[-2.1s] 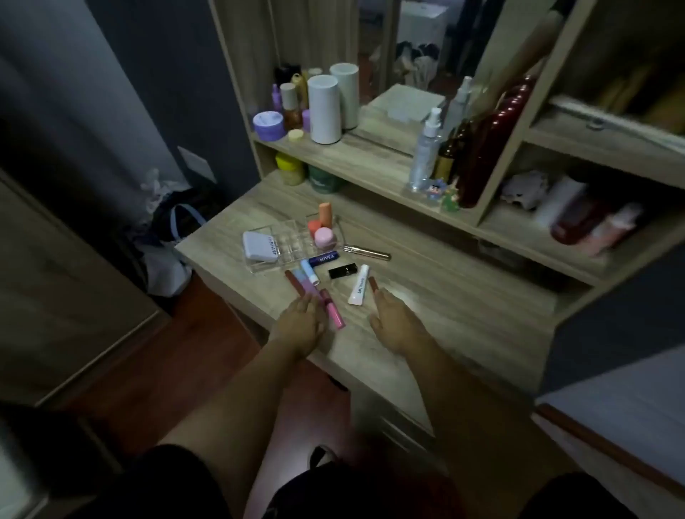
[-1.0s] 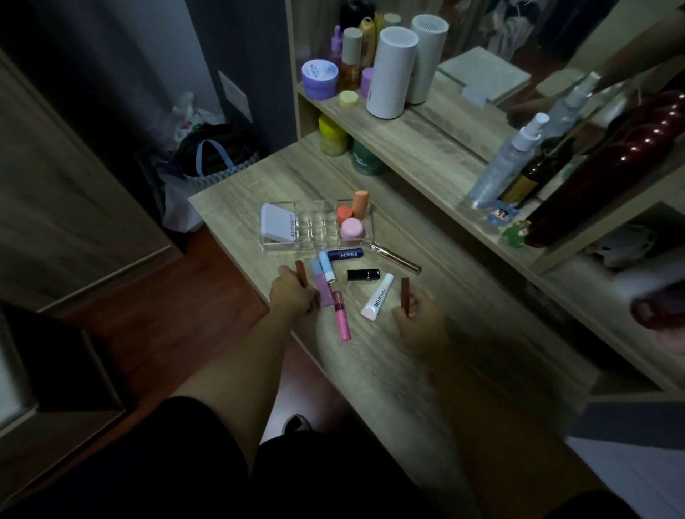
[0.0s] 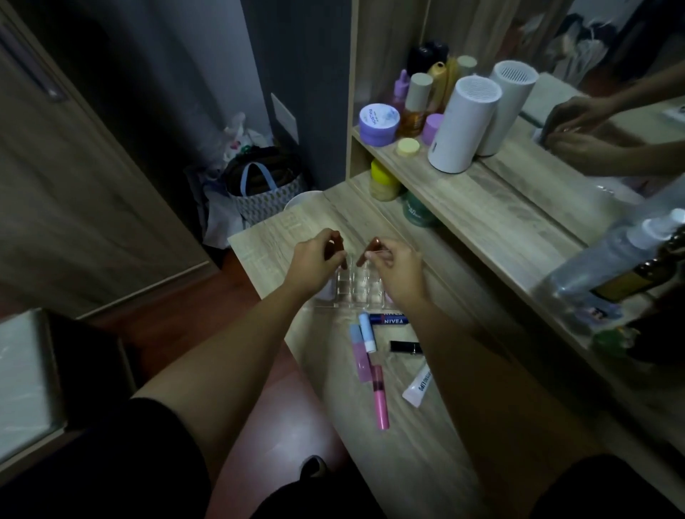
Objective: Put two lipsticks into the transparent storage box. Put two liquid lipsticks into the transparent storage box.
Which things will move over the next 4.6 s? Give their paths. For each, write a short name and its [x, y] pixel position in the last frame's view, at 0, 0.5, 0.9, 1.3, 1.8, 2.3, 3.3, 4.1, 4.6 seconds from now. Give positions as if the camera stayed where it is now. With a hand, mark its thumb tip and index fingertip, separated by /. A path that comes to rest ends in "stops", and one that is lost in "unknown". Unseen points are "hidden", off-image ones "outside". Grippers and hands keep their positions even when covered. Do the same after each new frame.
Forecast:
purple lip gloss with blue cap: [361, 354] [361, 354] [361, 354] [361, 354] [361, 354] [355, 346] [343, 295] [343, 267] [345, 270]
shiny gold lip gloss: hidden hidden hidden hidden hidden [439, 322] [411, 279] [381, 252] [380, 255]
left hand: [341, 252]/[337, 242] [345, 257]/[341, 250] [345, 264]/[342, 246] [341, 265]/[332, 236] [343, 338]/[337, 321] [356, 376]/[361, 360] [349, 293]/[347, 280] [345, 272]/[345, 260] [344, 278]/[340, 268]
right hand: [368, 258]/[366, 248] [363, 264]/[365, 251] [364, 267]/[369, 250] [372, 268]/[381, 247] [411, 328]/[413, 307] [462, 341]/[454, 322] [412, 289]/[412, 274] [381, 266]/[382, 251] [380, 268]/[380, 255]

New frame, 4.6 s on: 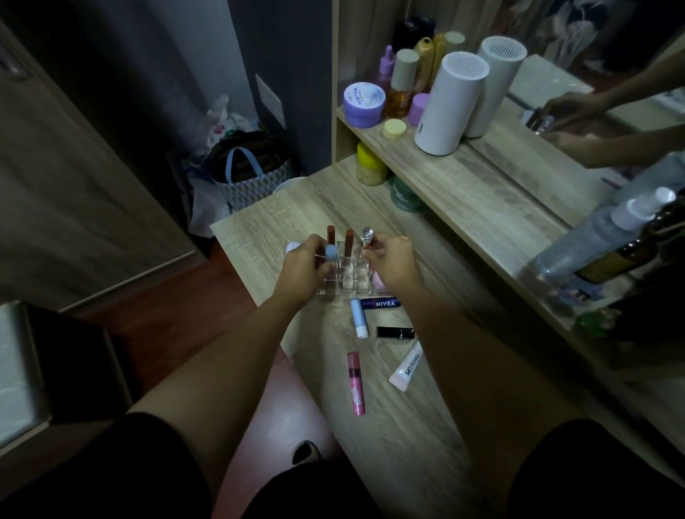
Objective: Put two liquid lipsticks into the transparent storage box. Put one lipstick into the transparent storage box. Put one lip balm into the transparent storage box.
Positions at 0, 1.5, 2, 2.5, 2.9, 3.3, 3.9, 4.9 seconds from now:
pink lipstick tube: [355, 383] [353, 383] [342, 274] [339, 256] hidden hidden hidden [346, 259]
white squeeze tube: [406, 368] [401, 374] [389, 263] [372, 259] [366, 266] [362, 267] [364, 260] [364, 260]
left hand: [330, 264]/[325, 254] [366, 371]/[341, 353] [343, 258]/[332, 249] [349, 251]/[338, 242] [347, 255]/[339, 242] [349, 253]/[337, 242] [351, 258]/[342, 246] [355, 328]/[339, 318]
right hand: [367, 254]/[367, 241] [404, 370]/[400, 358] [395, 258]/[394, 244] [378, 260]/[378, 249] [374, 262]/[373, 248] [374, 264]/[371, 253] [379, 266]/[378, 252] [393, 306]/[384, 297]

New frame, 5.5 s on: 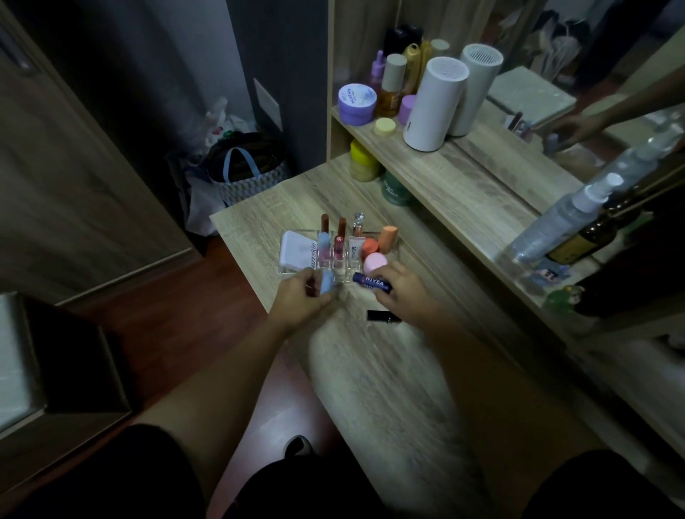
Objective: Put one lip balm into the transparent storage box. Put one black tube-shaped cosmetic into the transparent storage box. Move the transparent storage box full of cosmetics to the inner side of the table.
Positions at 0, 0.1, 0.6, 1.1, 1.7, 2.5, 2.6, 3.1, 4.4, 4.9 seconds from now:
light blue lip balm: [326, 282] [323, 274] [318, 258] [323, 264] stops
navy Nivea lip balm: [371, 282] [368, 276] [347, 266] [343, 264] stops
black lipstick tube: [383, 316] [383, 316] [383, 316] hidden hidden [380, 300] [374, 280] [360, 259] [354, 263] [354, 263]
left hand: [331, 296]/[323, 289] [329, 285]/[320, 279] [322, 267]/[316, 257] [321, 267]/[320, 265] [324, 264]/[318, 270] [344, 323]/[341, 292] [343, 324]/[340, 294] [344, 326]/[339, 295] [327, 312]/[315, 294] [315, 280]/[281, 256]
right hand: [377, 290]/[372, 274] [372, 284]/[369, 266] [352, 271]/[349, 258] [347, 271]/[343, 254] [343, 272]/[345, 254] [376, 304]/[377, 292] [372, 290]/[374, 275] [362, 269]/[366, 253] [359, 274]/[367, 255] [359, 290]/[401, 252]

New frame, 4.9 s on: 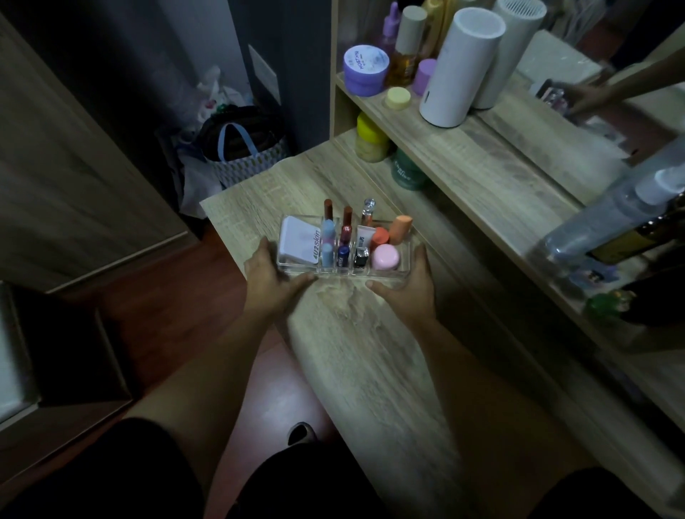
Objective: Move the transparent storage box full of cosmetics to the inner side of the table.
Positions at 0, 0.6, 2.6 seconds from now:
slim brown lipstick: [329, 210] [329, 209] [523, 346]
slim brown lipstick: [347, 216] [350, 212] [542, 367]
purple lip gloss with blue cap: [327, 230] [327, 230] [502, 358]
shiny gold lip gloss: [367, 212] [368, 212] [558, 378]
pink lipstick tube: [346, 234] [345, 233] [513, 374]
white squeeze tube: [365, 235] [364, 236] [521, 382]
light blue lip balm: [326, 255] [327, 256] [471, 370]
navy Nivea lip balm: [344, 255] [343, 255] [487, 385]
black lipstick tube: [361, 256] [361, 257] [499, 398]
transparent storage box: [344, 247] [344, 247] [494, 378]
left hand: [317, 276]/[279, 248] [317, 270]/[295, 229] [452, 375]/[463, 311]
right hand: [367, 286]/[414, 243] [371, 279]/[400, 235] unknown

